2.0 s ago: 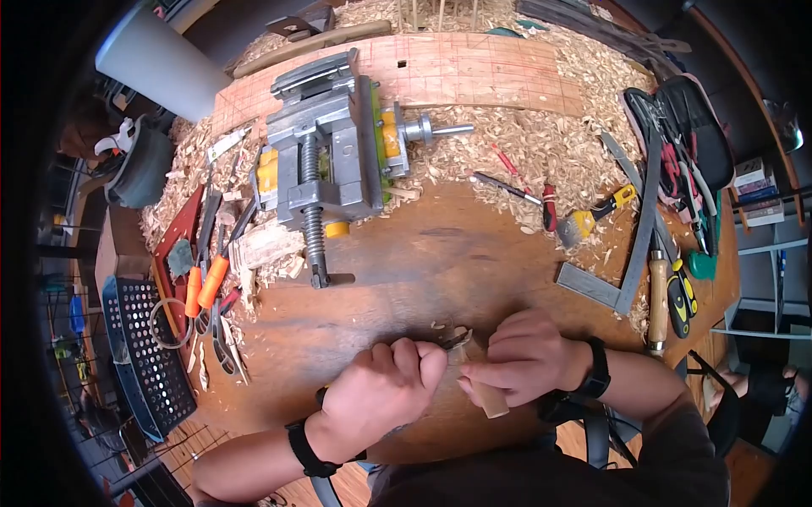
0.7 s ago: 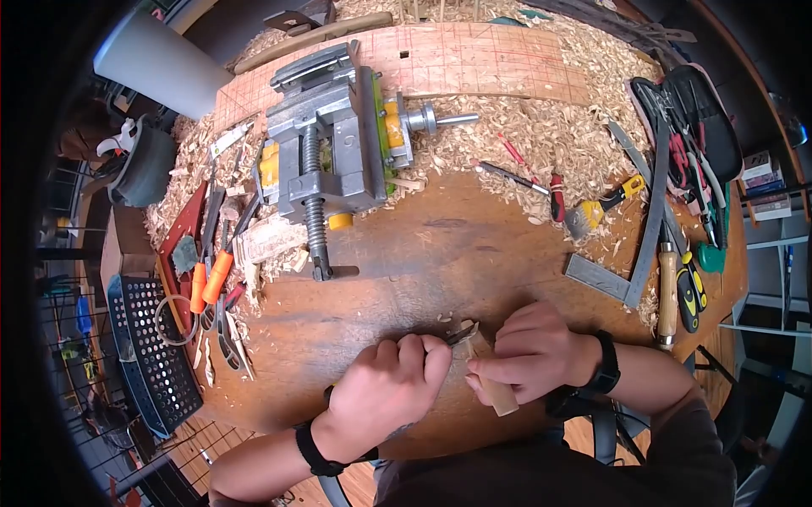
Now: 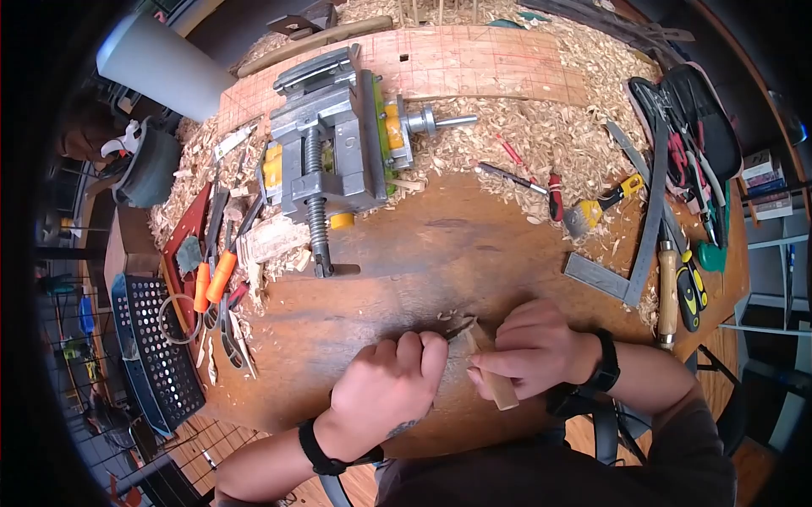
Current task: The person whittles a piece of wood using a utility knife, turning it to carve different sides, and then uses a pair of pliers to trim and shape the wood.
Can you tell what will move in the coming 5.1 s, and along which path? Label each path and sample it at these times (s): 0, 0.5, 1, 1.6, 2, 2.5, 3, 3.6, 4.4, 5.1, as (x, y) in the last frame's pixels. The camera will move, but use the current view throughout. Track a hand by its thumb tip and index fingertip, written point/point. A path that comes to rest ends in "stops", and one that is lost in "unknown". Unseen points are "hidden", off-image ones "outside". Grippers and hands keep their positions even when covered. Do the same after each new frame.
yellow and black utility knife: (452, 335) (460, 323) (459, 343) (458, 328) (461, 333) (465, 344) (459, 326) (467, 330) (474, 344) (465, 334)
left hand: (423, 361)/(418, 348) (428, 344)/(422, 339) (426, 365)/(421, 353) (425, 352)/(420, 345) (429, 353)/(423, 347) (429, 370)/(424, 353) (429, 349)/(423, 344) (430, 353)/(424, 348) (439, 366)/(434, 360) (435, 361)/(428, 356)
right hand: (474, 368)/(475, 362) (475, 368)/(483, 362) (475, 371)/(480, 366) (476, 371)/(480, 364) (476, 373)/(478, 365) (478, 374)/(478, 365) (480, 370)/(488, 367) (482, 367)/(493, 369) (484, 372)/(499, 372) (479, 380)/(486, 373)

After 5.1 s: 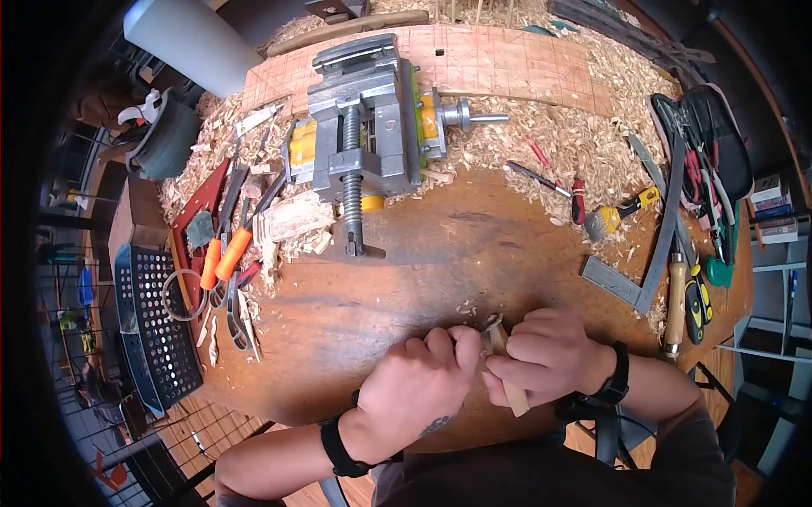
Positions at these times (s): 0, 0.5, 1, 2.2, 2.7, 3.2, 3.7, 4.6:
yellow and black utility knife: (483, 328) (462, 320) (461, 348) (459, 333) (479, 343) (490, 331) (487, 339) (486, 332)
small tapered piece of wood: (506, 369) (511, 356) (561, 305) (508, 357) (509, 357) (511, 354) (514, 357) (517, 357)
left hand: (451, 353)/(444, 348) (433, 352)/(427, 338) (434, 372)/(432, 358) (439, 354)/(432, 327) (444, 369)/(450, 344) (446, 351)/(445, 337) (451, 362)/(450, 346) (450, 353)/(447, 343)
right hand: (495, 374)/(504, 368) (498, 378)/(515, 372) (534, 327)/(538, 326) (493, 380)/(512, 375) (484, 379)/(511, 372) (489, 372)/(508, 368) (490, 376)/(514, 373) (492, 376)/(515, 372)

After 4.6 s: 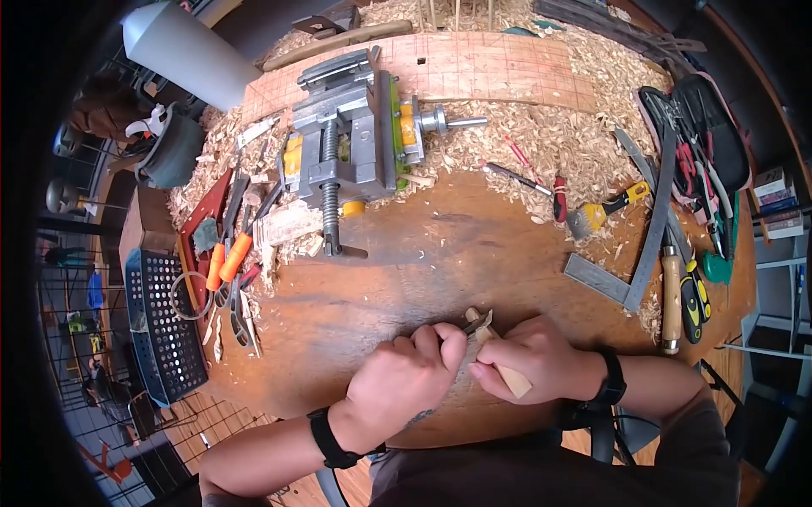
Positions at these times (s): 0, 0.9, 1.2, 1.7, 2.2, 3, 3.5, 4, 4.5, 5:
yellow and black utility knife: (468, 330) (468, 324) (471, 318) (464, 311) (473, 336) (456, 330) (469, 342) (463, 319) (472, 336) (467, 316)

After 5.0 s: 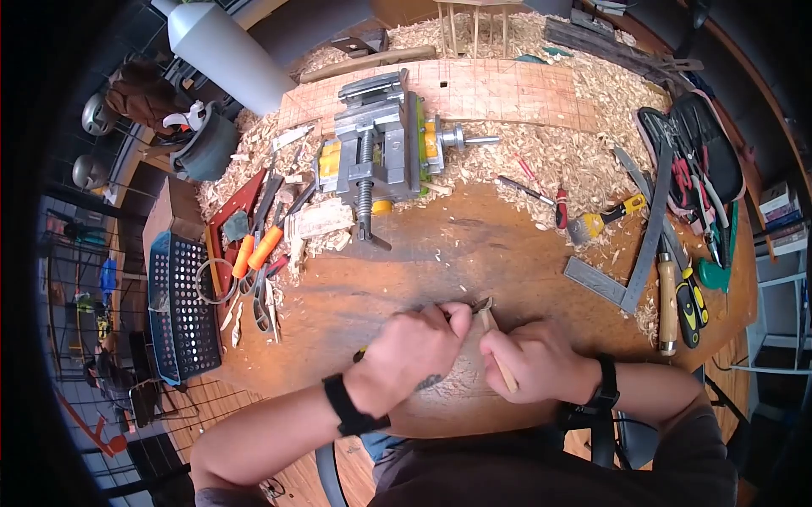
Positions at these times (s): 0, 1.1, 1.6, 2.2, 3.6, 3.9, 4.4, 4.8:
yellow and black utility knife: (476, 309) (481, 315) (481, 314) (478, 322) (455, 321) (444, 323) (428, 291) (395, 265)
small tapered piece of wood: (499, 351) (505, 354) (499, 355) (501, 354) (551, 305) (572, 293) (581, 285) (559, 318)
left hand: (442, 330)/(440, 317) (452, 332)/(445, 323) (457, 334)/(450, 323) (456, 351)/(452, 335) (434, 345)/(435, 327) (413, 335)/(416, 326) (418, 315)/(405, 312) (385, 284)/(373, 274)
right hand: (491, 359)/(495, 352) (488, 358)/(493, 346) (487, 357)/(489, 348) (485, 359)/(490, 349) (548, 302)/(548, 294) (561, 292)/(562, 286) (574, 283)/(574, 273) (548, 326)/(547, 308)

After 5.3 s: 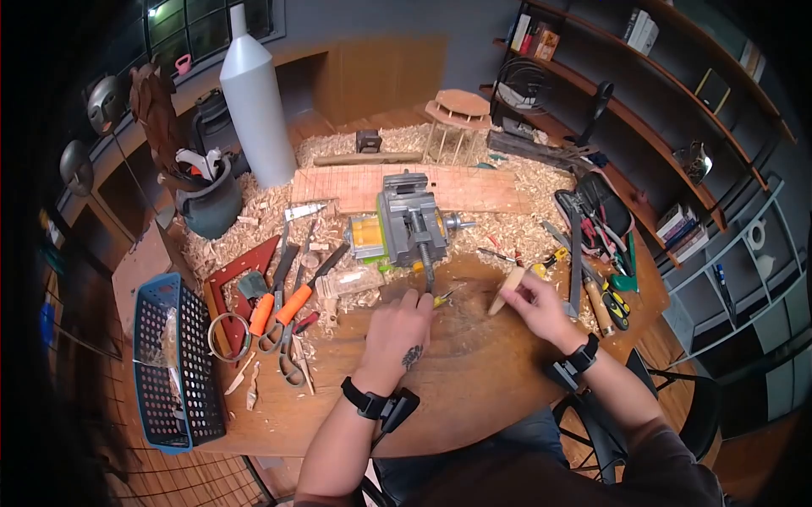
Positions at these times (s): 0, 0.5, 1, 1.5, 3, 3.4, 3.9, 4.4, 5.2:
yellow and black utility knife: (440, 300) (442, 314) (458, 317) (457, 317) (459, 321) (463, 328) (465, 320) (469, 325) (470, 326)
small tapered piece of wood: (506, 290) (474, 291) (472, 294) (471, 295) (474, 292) stops
left hand: (429, 316)/(422, 311) (442, 321)/(429, 311) (455, 322)/(448, 308) (452, 324)/(448, 308) (451, 329)/(452, 309) (456, 335)/(455, 319) (460, 327)/(459, 311) (461, 332)/(460, 317) (463, 334)/(460, 319)
right hand: (502, 293)/(506, 291) (471, 296)/(462, 261) stops

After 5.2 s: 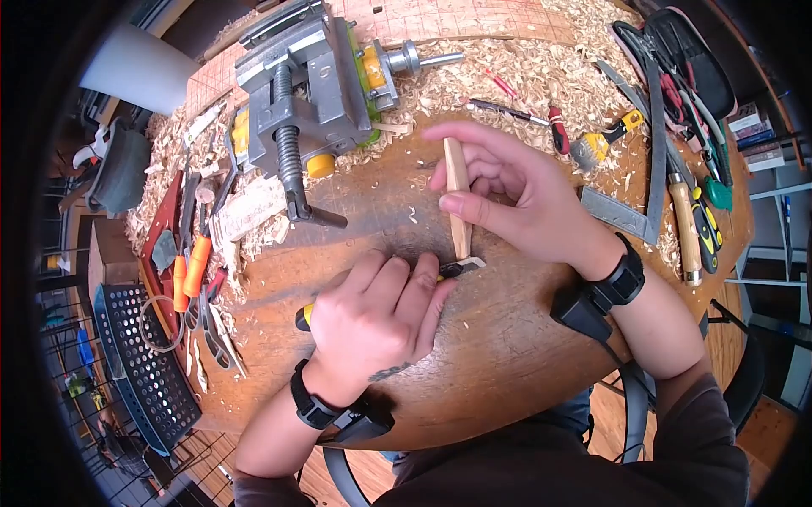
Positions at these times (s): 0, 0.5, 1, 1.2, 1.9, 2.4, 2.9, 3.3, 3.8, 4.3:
yellow and black utility knife: (448, 270) (434, 257) (442, 284) (439, 264) (442, 267) (441, 253) (449, 274) (446, 262) (427, 269) (441, 245)
left hand: (435, 283)/(425, 258) (425, 270)/(412, 246) (432, 296)/(422, 272) (427, 278)/(416, 253) (429, 280)/(418, 255) (431, 264)/(420, 237) (439, 289)/(429, 265) (433, 278)/(424, 252) (419, 280)/(404, 258) (431, 261)/(418, 236)
right hand: (444, 208)/(426, 137) (444, 212)/(424, 141) (449, 209)/(425, 137) (447, 209)/(426, 131) (449, 209)/(422, 131) (450, 209)/(423, 129) (452, 202)/(425, 125) (455, 202)/(424, 126) (461, 191)/(428, 121) (460, 195)/(425, 123)

